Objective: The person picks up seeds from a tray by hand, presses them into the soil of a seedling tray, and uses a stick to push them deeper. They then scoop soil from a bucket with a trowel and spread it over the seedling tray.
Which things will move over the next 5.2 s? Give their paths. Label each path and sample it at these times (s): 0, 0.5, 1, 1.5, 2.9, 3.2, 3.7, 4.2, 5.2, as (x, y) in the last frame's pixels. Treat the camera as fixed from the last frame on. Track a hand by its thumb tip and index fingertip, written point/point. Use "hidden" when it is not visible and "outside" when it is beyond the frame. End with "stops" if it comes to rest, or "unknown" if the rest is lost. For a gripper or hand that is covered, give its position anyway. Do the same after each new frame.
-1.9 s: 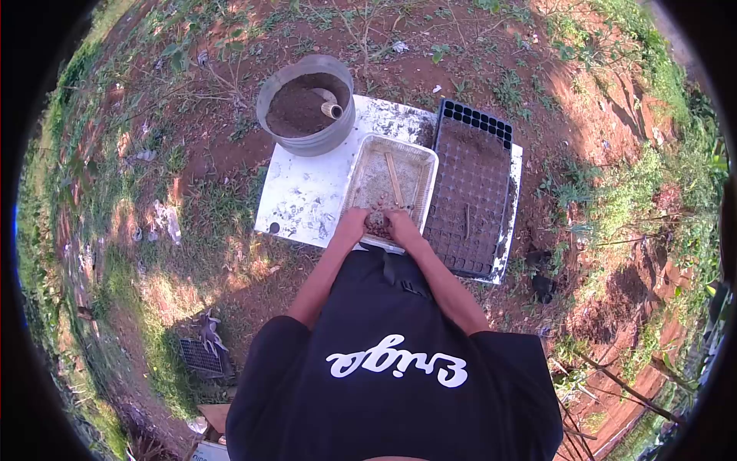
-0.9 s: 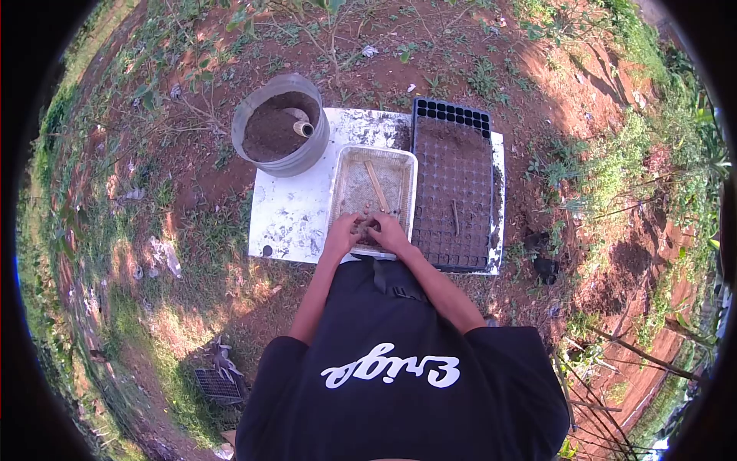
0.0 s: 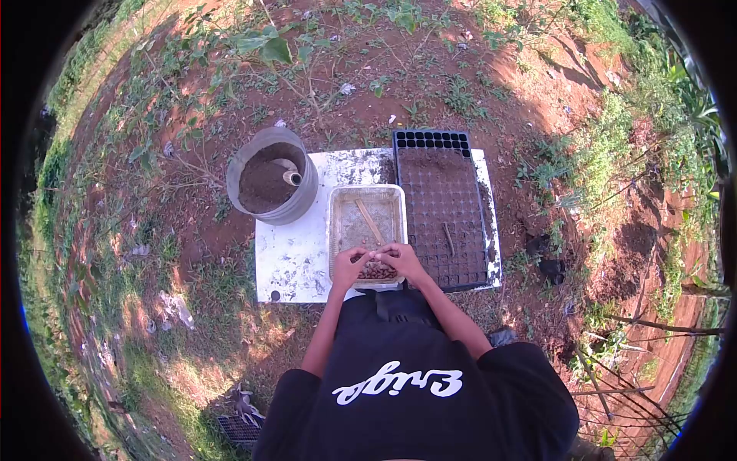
short dark brown stick: (448, 239) (448, 239) (448, 239) (448, 239) (448, 239) (448, 239) (456, 227) (443, 209) (417, 159)
small pale seed: (372, 255) (418, 232) (469, 172) (461, 154) hidden hidden hidden hidden hidden
left hand: (371, 253)/(369, 254) (404, 226)/(405, 225) (438, 206)/(444, 186) (440, 206)/(448, 187) unknown
right hand: (377, 256)/(376, 253) (420, 232)/(420, 228) (470, 172)/(471, 170) (461, 155)/(463, 153) (462, 153)/(465, 147) (458, 154)/(461, 149) (450, 226)/(456, 220) (440, 209)/(443, 205) (416, 166)/(419, 163)

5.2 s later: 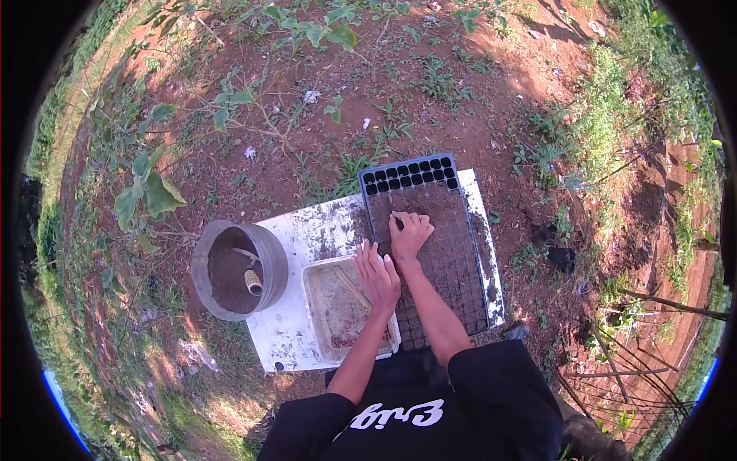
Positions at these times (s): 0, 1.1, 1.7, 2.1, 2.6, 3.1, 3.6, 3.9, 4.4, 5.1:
short dark brown stick: (393, 210) (434, 191) (461, 181) (442, 180) (448, 194) (439, 270) (432, 282) stops
right hand: (392, 218)/(395, 214) (434, 199)/(438, 198) (458, 178)/(460, 173) (450, 182)/(448, 180) (454, 198)/(453, 194) (445, 278)/(445, 276) (426, 292)/(422, 285) (375, 318)/(363, 314) (373, 329)/(369, 323) (371, 334)/(368, 328)

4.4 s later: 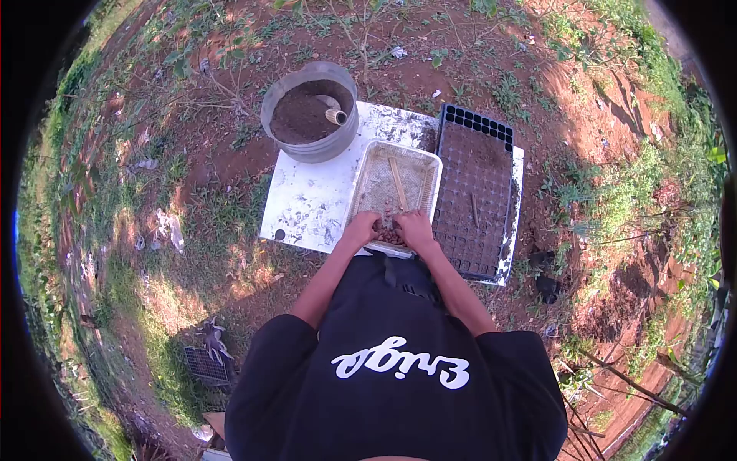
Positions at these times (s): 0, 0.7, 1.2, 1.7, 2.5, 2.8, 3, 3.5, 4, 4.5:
small pale seed: hidden hidden hidden hidden (391, 215) (388, 215) (388, 215) (391, 217) (398, 209) (417, 202)
left hand: (378, 237)/(377, 225) (379, 235)/(379, 229) (387, 227)/(384, 217) (375, 218)/(378, 207) (386, 220)/(386, 213) (385, 215)/(383, 212) (385, 215)/(382, 212) (390, 223)/(390, 209) (388, 220)/(389, 209) (418, 203)/(415, 197)
right hand: (398, 230)/(398, 224) (398, 232)/(398, 224) (394, 218)/(393, 213) (404, 209)/(399, 204) (390, 215)/(389, 214) (391, 214)/(389, 210) (390, 215)/(389, 212) (391, 218)/(391, 218) (402, 210)/(401, 208) (471, 221)/(477, 216)

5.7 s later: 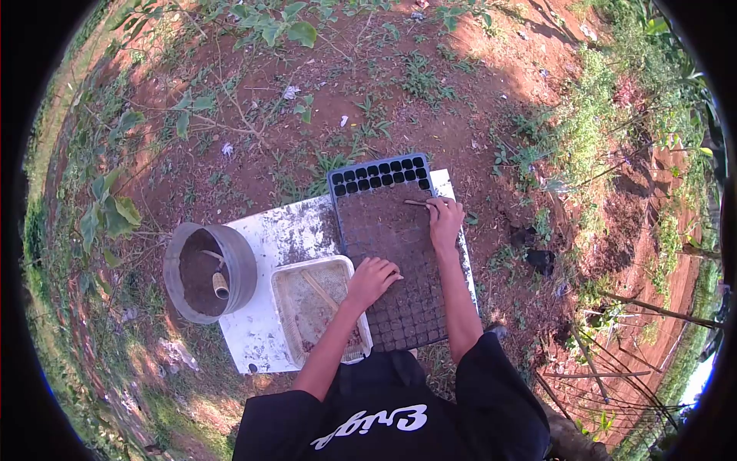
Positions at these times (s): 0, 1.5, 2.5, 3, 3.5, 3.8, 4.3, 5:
short dark brown stick: (419, 204) (420, 196) (419, 210) (419, 210) (419, 210) (419, 210) (419, 210) (400, 214)
small pale seed: (400, 277) (398, 277) (430, 192) hidden hidden hidden hidden hidden
left hand: (401, 278)/(394, 273) (398, 278)/(394, 274) (413, 252)/(405, 225) (419, 276)/(409, 244) unknown
right hand: (430, 206)/(431, 201) (429, 200)/(432, 196) (430, 193)/(432, 189) (425, 185)/(423, 186) (425, 185)/(425, 179) (425, 187)/(426, 175) (434, 206)/(436, 197) (411, 224)/(412, 218)

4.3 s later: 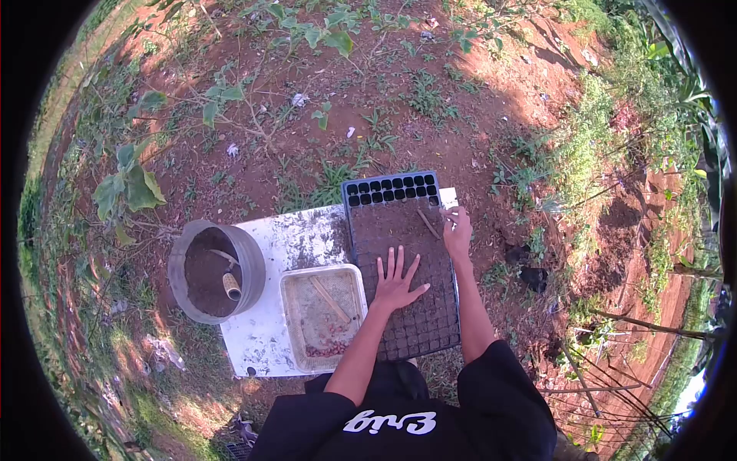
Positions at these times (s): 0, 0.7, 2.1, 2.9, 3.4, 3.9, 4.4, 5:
short dark brown stick: (428, 224) (411, 226) (388, 221) (388, 231) (393, 218) (386, 215) (388, 211) (406, 223)
left hand: (428, 288)/(416, 255) (418, 304)/(401, 247) (380, 281)/(354, 217) stops
right hand: (443, 220)/(446, 212) (421, 236)/(423, 230) (389, 234)/(393, 232) (401, 238)/(401, 234) (400, 231)/(401, 227) (391, 226)/(394, 222) (390, 224)/(393, 222) (419, 232)/(421, 227)

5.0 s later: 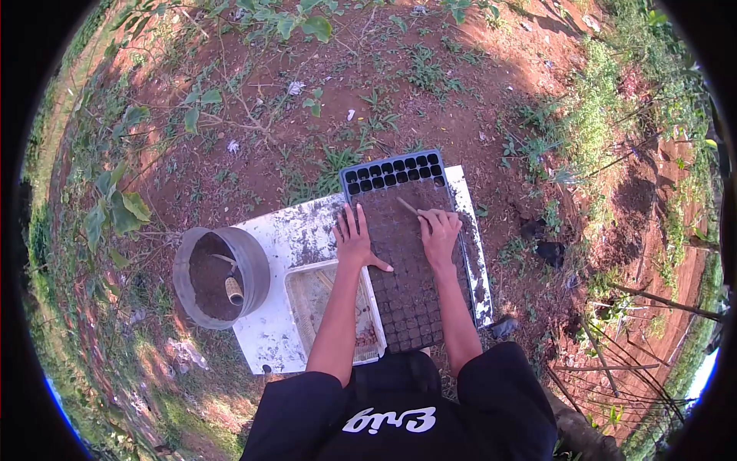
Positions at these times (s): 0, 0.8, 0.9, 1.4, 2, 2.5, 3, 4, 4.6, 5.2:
short dark brown stick: (410, 207) (426, 188) (427, 187) (430, 164) (454, 179) (441, 193) (432, 210) (434, 176) (441, 193) (402, 190)
right hand: (424, 217)/(425, 211) (440, 192)/(439, 188) (441, 188)/(441, 185) (446, 168)/(445, 166) (459, 187)/(460, 184) (446, 204)/(448, 202) (447, 216)/(446, 212) (447, 182)/(446, 179) (442, 206)/(446, 204) (406, 202)/(410, 200)

